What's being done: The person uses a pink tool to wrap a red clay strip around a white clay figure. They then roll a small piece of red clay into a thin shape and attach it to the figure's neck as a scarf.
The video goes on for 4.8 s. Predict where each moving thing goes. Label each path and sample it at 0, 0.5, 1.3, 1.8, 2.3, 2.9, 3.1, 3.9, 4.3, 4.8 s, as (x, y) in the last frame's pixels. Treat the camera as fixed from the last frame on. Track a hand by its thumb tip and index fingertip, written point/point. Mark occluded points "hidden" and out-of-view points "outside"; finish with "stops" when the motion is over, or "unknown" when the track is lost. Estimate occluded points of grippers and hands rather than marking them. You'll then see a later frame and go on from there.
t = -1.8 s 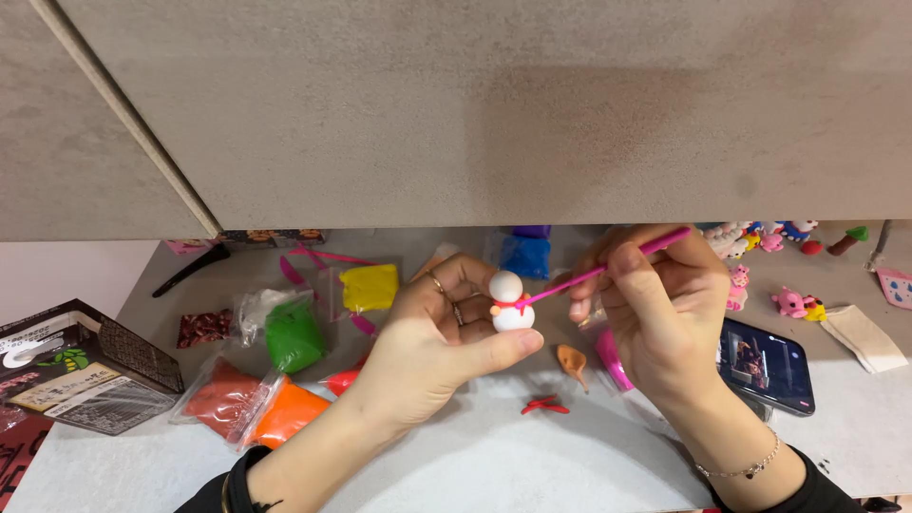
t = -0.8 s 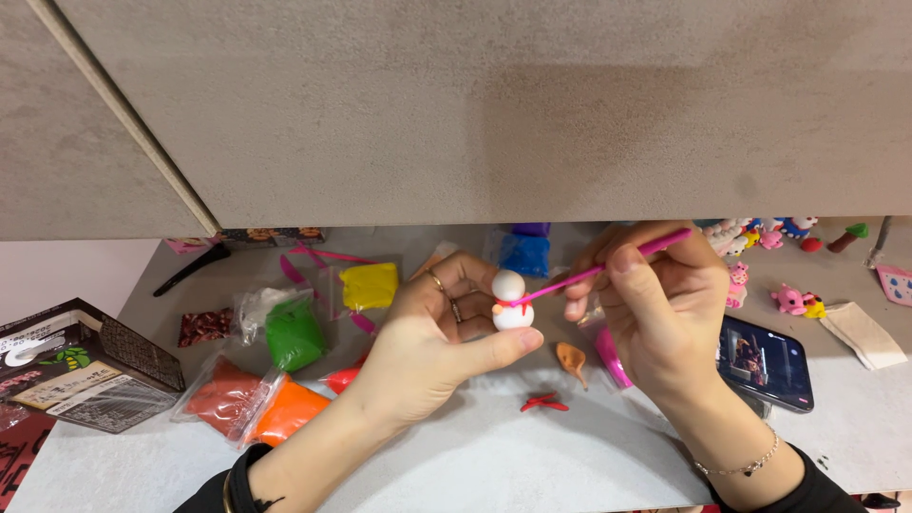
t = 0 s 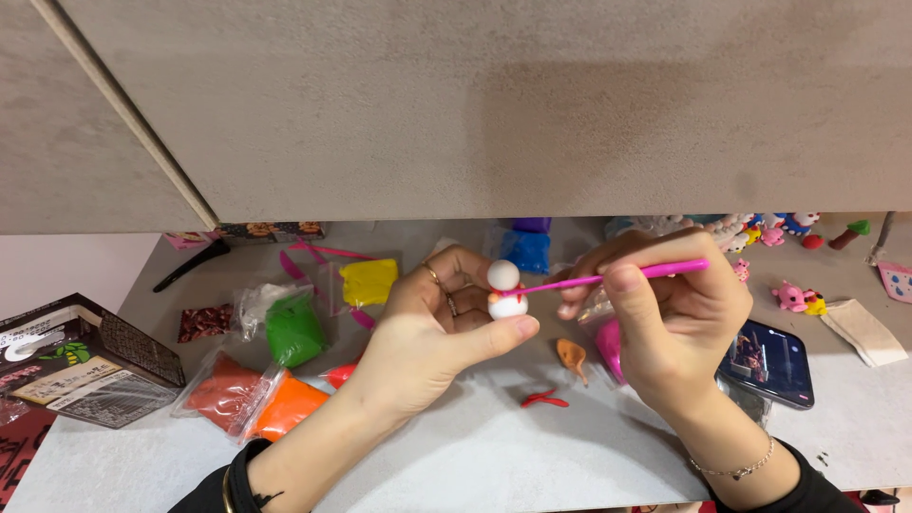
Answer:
white clay snowman with red scarf: (506, 291) (506, 292) (500, 289) (500, 287) (499, 286) (501, 276) (507, 276) stops
long pink sculpting tool: (606, 278) (616, 282) (618, 304) (606, 318) (599, 318) (632, 252) (610, 252) (617, 251) (613, 246) (617, 243)
left hand: (527, 327)/(503, 289) (529, 330)/(503, 294) (526, 321)/(488, 294) (520, 318)/(483, 288) (518, 315)/(478, 287) (514, 310)/(500, 276) (518, 310)/(510, 273) (515, 307)/(514, 265) (512, 301)/(515, 270) (512, 300)/(518, 268)
right hand: (620, 268)/(624, 275) (632, 276)/(633, 277) (630, 302)/(633, 296) (615, 314)/(625, 306) (606, 315)/(619, 309) (649, 237)/(648, 249) (627, 235)/(622, 254) (632, 233)/(630, 248) (629, 230)/(623, 246) (637, 226)/(635, 244)

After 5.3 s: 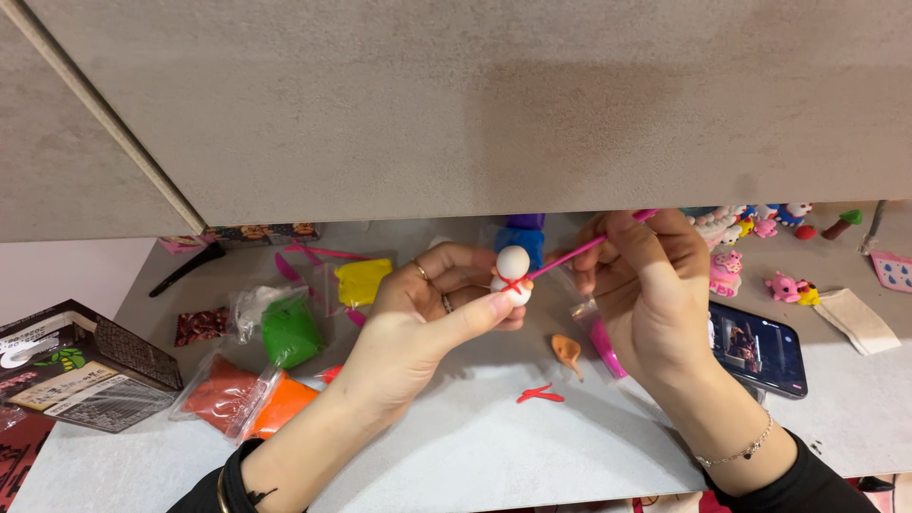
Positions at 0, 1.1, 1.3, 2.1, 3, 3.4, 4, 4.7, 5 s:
left hand: (507, 301)/(503, 274) (502, 300)/(516, 272) (505, 300)/(522, 275) (503, 305)/(524, 277) (502, 308)/(520, 279) (502, 304)/(521, 278) (510, 304)/(503, 279) stops
right hand: (617, 217)/(615, 246) (608, 221)/(598, 262) (612, 221)/(604, 252) (608, 219)/(604, 252) (603, 219)/(603, 251) (612, 222)/(598, 245) (614, 222)/(611, 249) (621, 225)/(623, 255) (619, 224)/(623, 258)

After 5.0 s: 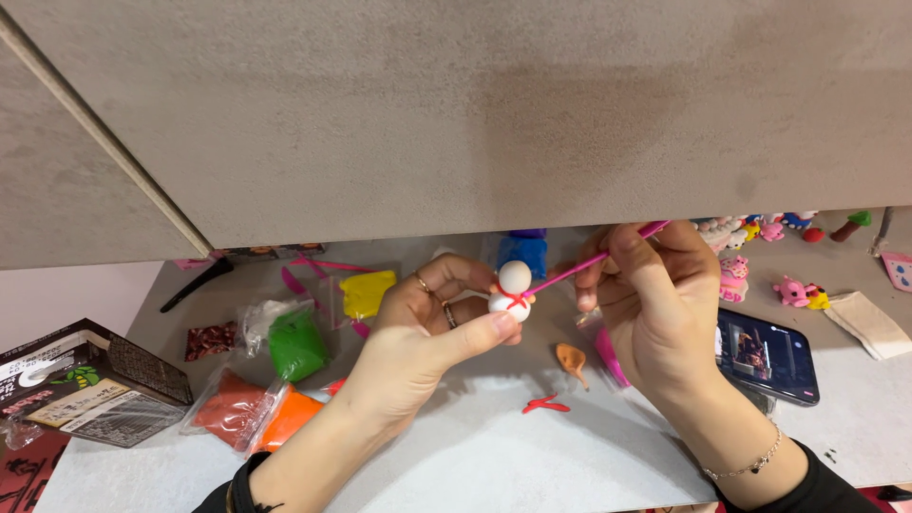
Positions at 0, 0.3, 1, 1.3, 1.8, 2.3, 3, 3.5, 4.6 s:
long pink sculpting tool: (596, 259) (600, 259) (599, 259) (602, 258) (602, 257) (604, 254) (608, 256) (609, 259) (619, 275)
right hand: (619, 234)/(623, 268) (618, 237)/(624, 262) (617, 238)/(623, 263) (622, 236)/(623, 263) (627, 231)/(626, 255) (631, 225)/(639, 261) (629, 235)/(628, 256) (623, 240)/(622, 258) (630, 256)/(634, 276)

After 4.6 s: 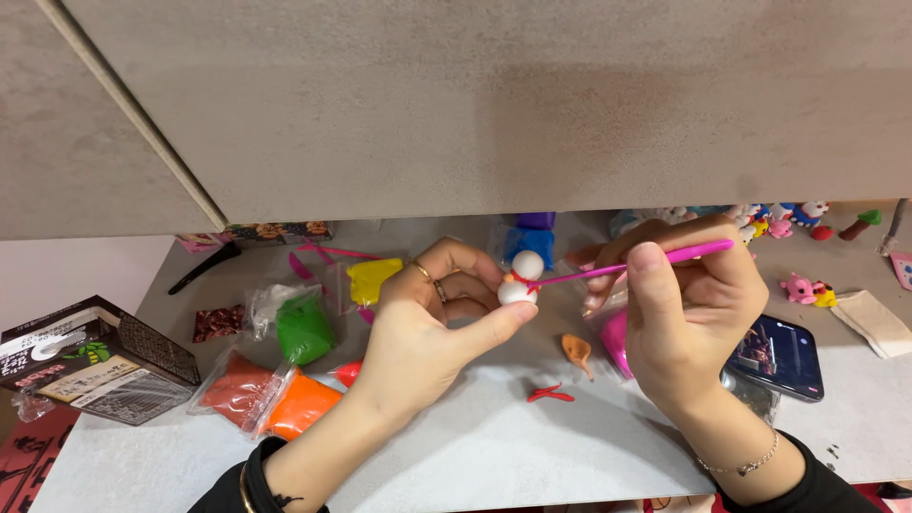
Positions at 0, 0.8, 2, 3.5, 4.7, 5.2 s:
white clay snowman with red scarf: (522, 278) (513, 265) (520, 383) (533, 392) (524, 405) (501, 385)
long pink sculpting tool: (633, 265) (632, 213) hidden (524, 356) stops
left hand: (527, 311)/(497, 287) (516, 294)/(506, 268) (521, 404)/(524, 350) (523, 415)/(516, 353) (516, 427)/(518, 363) (496, 367)/(499, 344)
right hand: (645, 246)/(648, 267) (653, 215)/(657, 227) (537, 319)/(528, 305) (519, 410)/(524, 385) (514, 408)/(520, 380) (538, 375)/(541, 325)

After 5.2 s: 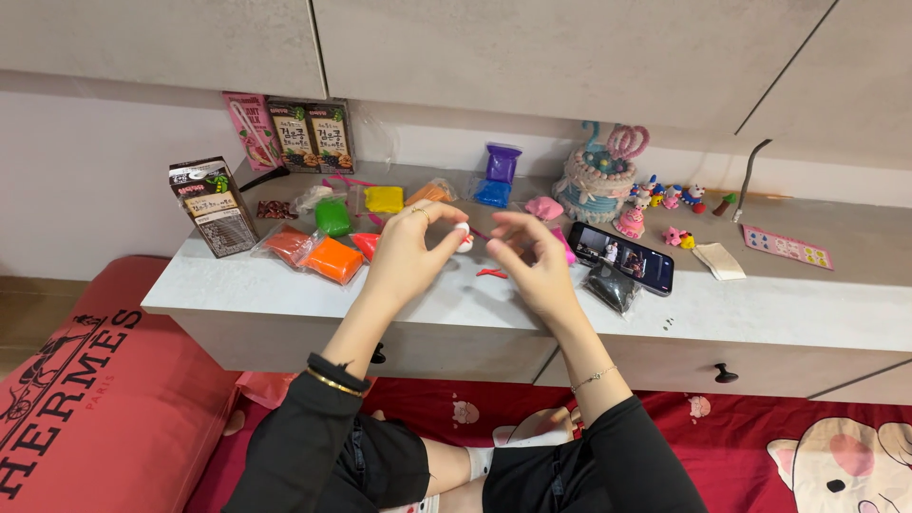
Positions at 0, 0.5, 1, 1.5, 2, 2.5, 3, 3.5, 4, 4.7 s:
left hand: (462, 234)/(465, 222) (454, 241)/(456, 226) (454, 240)/(454, 226) (455, 240)/(452, 224) (455, 235)/(455, 225) (452, 235)/(453, 226) (454, 237)/(453, 223) (413, 211)/(422, 203) (473, 279)/(475, 265) (472, 279)/(471, 278)
right hand: (486, 244)/(492, 218) (506, 232)/(508, 214) (508, 232)/(509, 217) (511, 232)/(510, 217) (511, 234)/(509, 218) (511, 234)/(509, 219) (512, 234)/(510, 221) (491, 282)/(491, 273) (491, 271)/(490, 269) (487, 284)/(483, 279)

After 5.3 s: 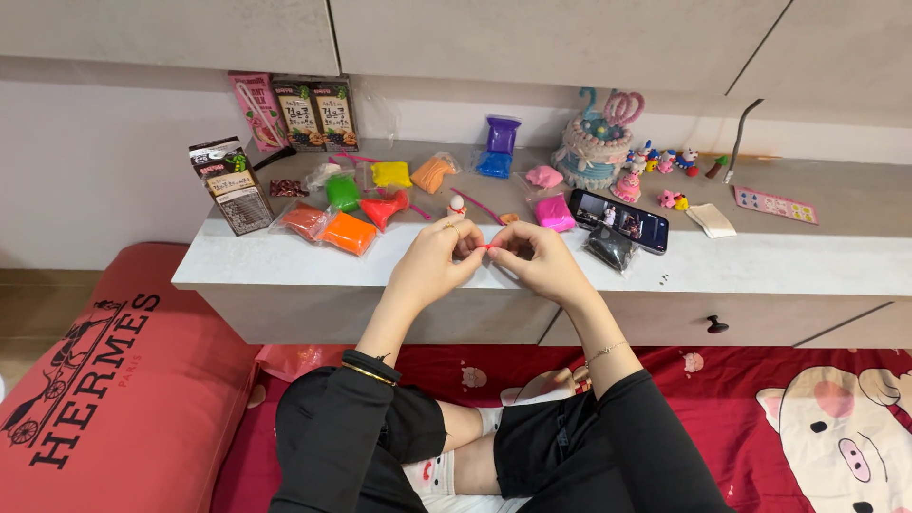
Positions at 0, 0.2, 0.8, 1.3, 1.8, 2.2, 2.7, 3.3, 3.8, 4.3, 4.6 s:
small red clay strip: (486, 247) (487, 246) (498, 230) (489, 232) (489, 232) (488, 230) (489, 236) (491, 237) (485, 235) (489, 240) (491, 240)
left hand: (480, 252)/(476, 249) (479, 247)/(475, 250) (472, 239)/(470, 235) (470, 231)/(476, 230) (467, 229)/(473, 235) (475, 238)/(470, 240) (479, 242)/(472, 245) (477, 243)/(473, 244) (474, 243)/(475, 233) (485, 242)/(484, 246) (486, 237)/(491, 245)
right hand: (489, 256)/(489, 249) (489, 255)/(490, 249) (499, 241)/(501, 237) (499, 239)/(496, 235) (499, 242)/(498, 237) (499, 242)/(499, 234) (502, 241)/(500, 233) (504, 236)/(502, 227) (496, 241)/(491, 230) (486, 250)/(487, 238) (492, 242)/(494, 238)

